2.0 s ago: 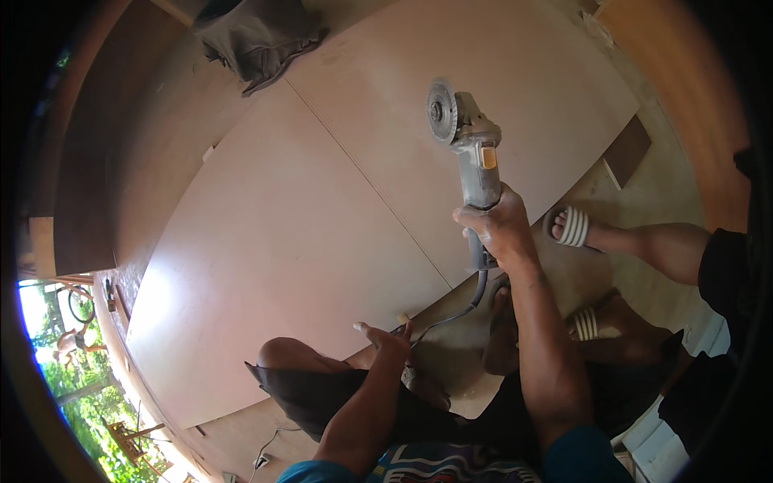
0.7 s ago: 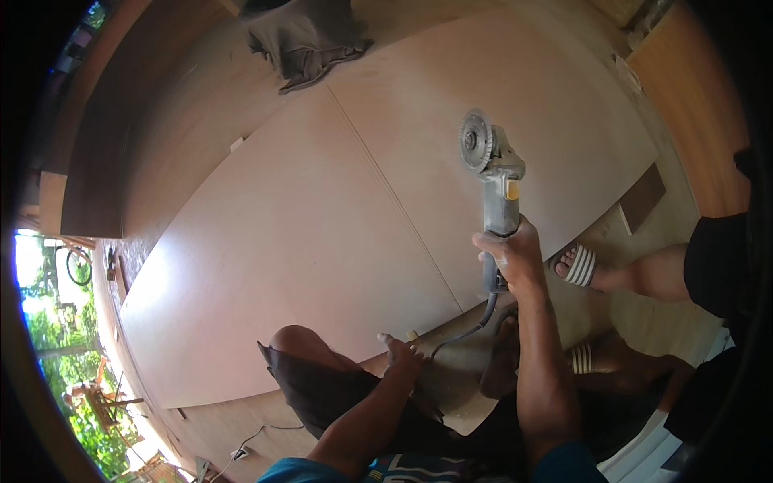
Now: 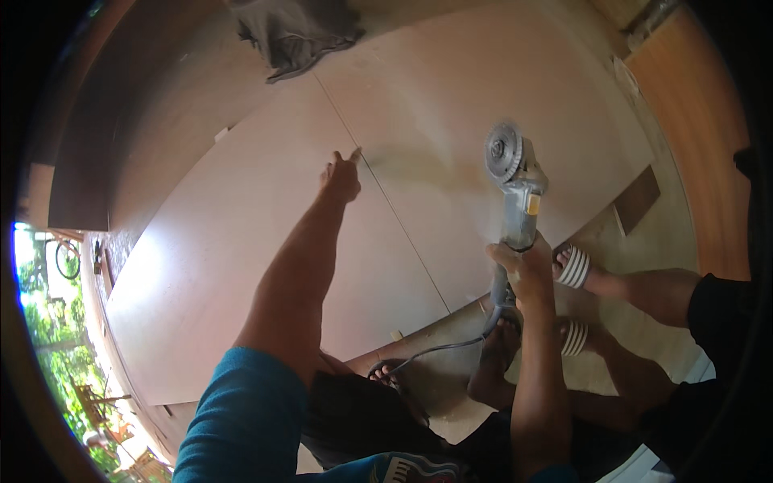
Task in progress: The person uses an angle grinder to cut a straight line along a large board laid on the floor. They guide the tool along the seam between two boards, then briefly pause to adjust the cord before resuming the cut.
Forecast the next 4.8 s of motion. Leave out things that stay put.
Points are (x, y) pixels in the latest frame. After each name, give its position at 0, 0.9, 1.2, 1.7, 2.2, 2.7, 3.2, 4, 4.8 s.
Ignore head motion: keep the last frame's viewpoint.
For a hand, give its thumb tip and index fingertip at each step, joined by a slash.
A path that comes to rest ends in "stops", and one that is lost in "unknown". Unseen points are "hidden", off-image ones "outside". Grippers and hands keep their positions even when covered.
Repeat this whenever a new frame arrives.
gray angle grinder: (521, 205) (535, 339) (511, 377) (499, 404) (498, 405) (487, 397) (423, 352) (363, 261) (361, 242)
left hand: (348, 184)/(357, 148) (305, 314)/(335, 329) (325, 345)/(361, 350) (326, 333)/(354, 322) (327, 333)/(353, 323) (386, 368)/(391, 361) (429, 375)/(424, 353) (357, 263)/(376, 259) (357, 237)/(368, 246)
right hand: (494, 247)/(505, 241) (502, 377)/(522, 359) (484, 409)/(501, 394) (475, 430)/(492, 416) (475, 431)/(492, 415) (465, 424)/(481, 409) (409, 385)/(431, 367) (361, 303)/(388, 290) (376, 283)/(394, 274)

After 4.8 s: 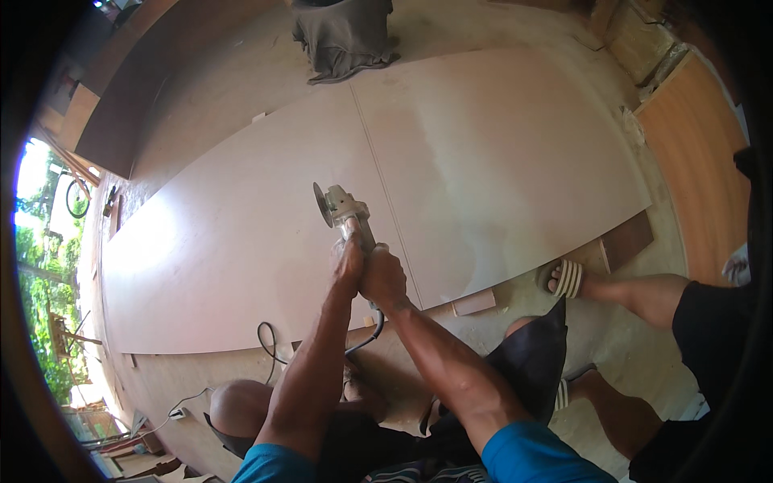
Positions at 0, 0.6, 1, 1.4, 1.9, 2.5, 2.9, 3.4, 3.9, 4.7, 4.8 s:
gray angle grinder: (353, 223) (405, 190) (399, 162) (398, 160) (400, 162) stops
left hand: (350, 216)/(360, 234) (401, 215)/(407, 230) (412, 199)/(407, 207) (416, 191)/(410, 201) (416, 189)/(409, 196) (417, 188)/(414, 201) stops
right hand: (357, 261)/(375, 259) (397, 225)/(411, 222) (397, 199)/(409, 198) (398, 191)/(408, 196) (399, 195)/(412, 194) (401, 198)/(419, 197) stops

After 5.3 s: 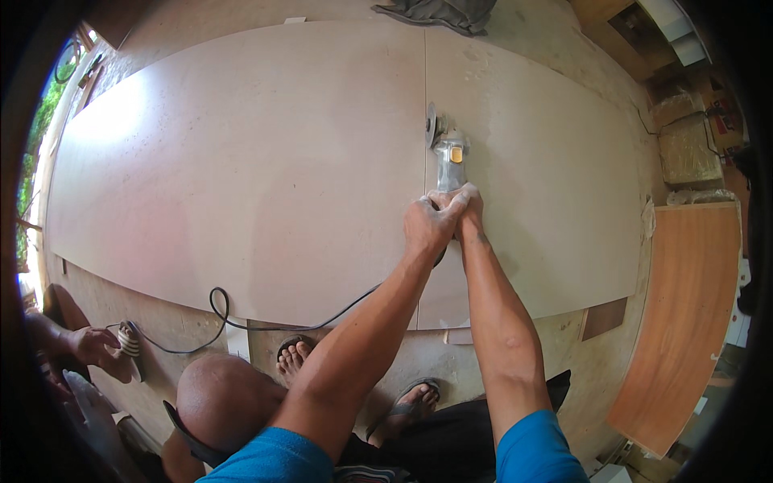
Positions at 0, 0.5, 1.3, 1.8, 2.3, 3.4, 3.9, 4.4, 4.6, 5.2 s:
gray angle grinder: (449, 159) (450, 164) (449, 168) (449, 174) (450, 179) (448, 188) (447, 193) (448, 200) (448, 202) (448, 210)
left hand: (464, 198)/(447, 210) (464, 204)/(449, 218) (464, 207)/(450, 224) (466, 212)/(448, 226) (464, 219)/(447, 231) (463, 229)/(447, 241) (463, 235)/(447, 250) (464, 245)/(446, 255) (462, 248)/(447, 259) (463, 254)/(444, 260)
right hand: (433, 194)/(448, 202) (434, 200)/(449, 206) (434, 203)/(449, 211) (435, 209)/(448, 214) (434, 213)/(448, 222) (432, 221)/(447, 228) (433, 226)/(446, 236) (432, 233)/(445, 243) (432, 234)/(445, 244) (431, 239)/(445, 249)

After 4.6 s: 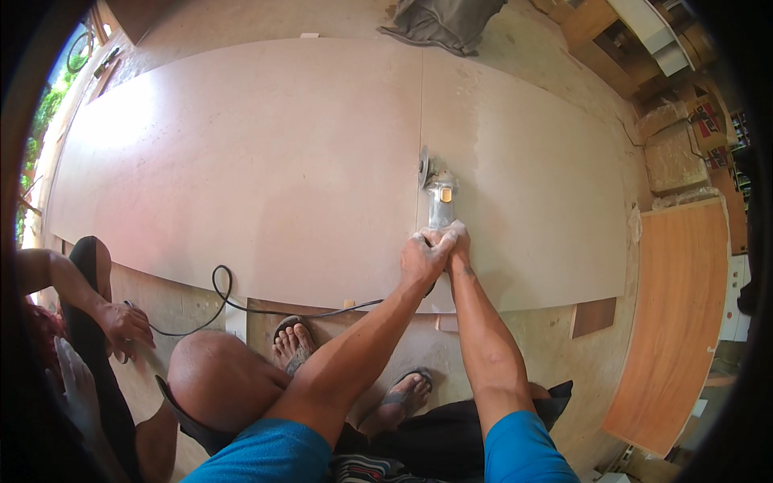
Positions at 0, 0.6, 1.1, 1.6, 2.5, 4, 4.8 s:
gray angle grinder: (440, 198) (440, 206) (440, 209) (440, 213) (439, 217) (438, 226) (438, 235)
left hand: (453, 236)/(439, 249) (453, 242)/(436, 252) (453, 248)/(437, 254) (452, 250)/(435, 259) (450, 256)/(433, 264) (451, 268)/(431, 270) (450, 276)/(428, 281)
right hand: (425, 229)/(438, 240) (425, 234)/(437, 245) (425, 238)/(437, 248) (423, 242)/(437, 252) (423, 248)/(438, 252) (423, 257)/(437, 264) (421, 265)/(437, 273)

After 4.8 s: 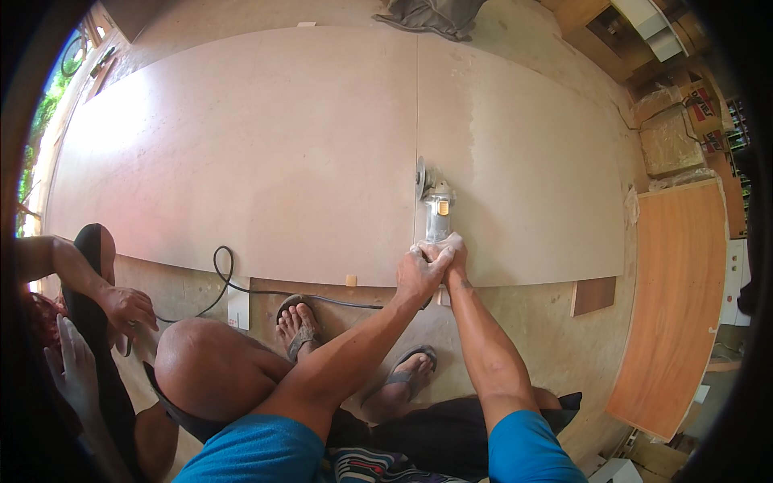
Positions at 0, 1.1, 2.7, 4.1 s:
gray angle grinder: (437, 211) (437, 225) (436, 241) (539, 156)
left hand: (450, 250)/(429, 257) (450, 267)/(427, 270) (449, 284)/(424, 288) (531, 211)/(480, 182)
right hand: (421, 243)/(437, 251) (422, 257)/(434, 264) (418, 272)/(433, 278) (497, 177)/(509, 183)

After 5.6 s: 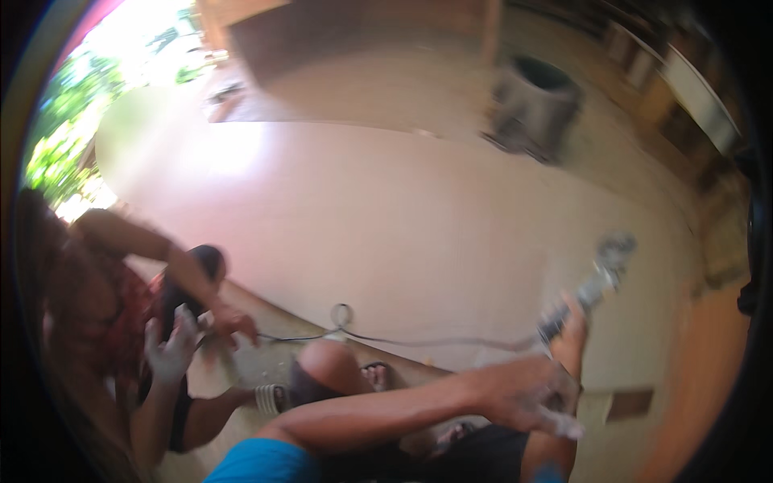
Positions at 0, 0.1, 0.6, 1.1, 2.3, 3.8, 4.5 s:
gray angle grinder: (595, 284) (588, 301) (580, 313) (547, 413) (564, 464) (554, 481) (563, 302)
black power cord: (342, 327) (342, 327) (342, 327) (342, 327) (342, 327) (303, 411) (224, 344)
left hand: (576, 432)/(550, 417) (562, 432)/(542, 412) (540, 459)/(518, 429) outside outside (316, 444)/(317, 440) (201, 333)/(201, 342)
right hand: (564, 292)/(569, 307) (563, 302)/(564, 315) (561, 305)/(554, 317) (522, 408)/(522, 417) (549, 453)/(537, 463) (537, 481)/outside (545, 298)/(540, 318)

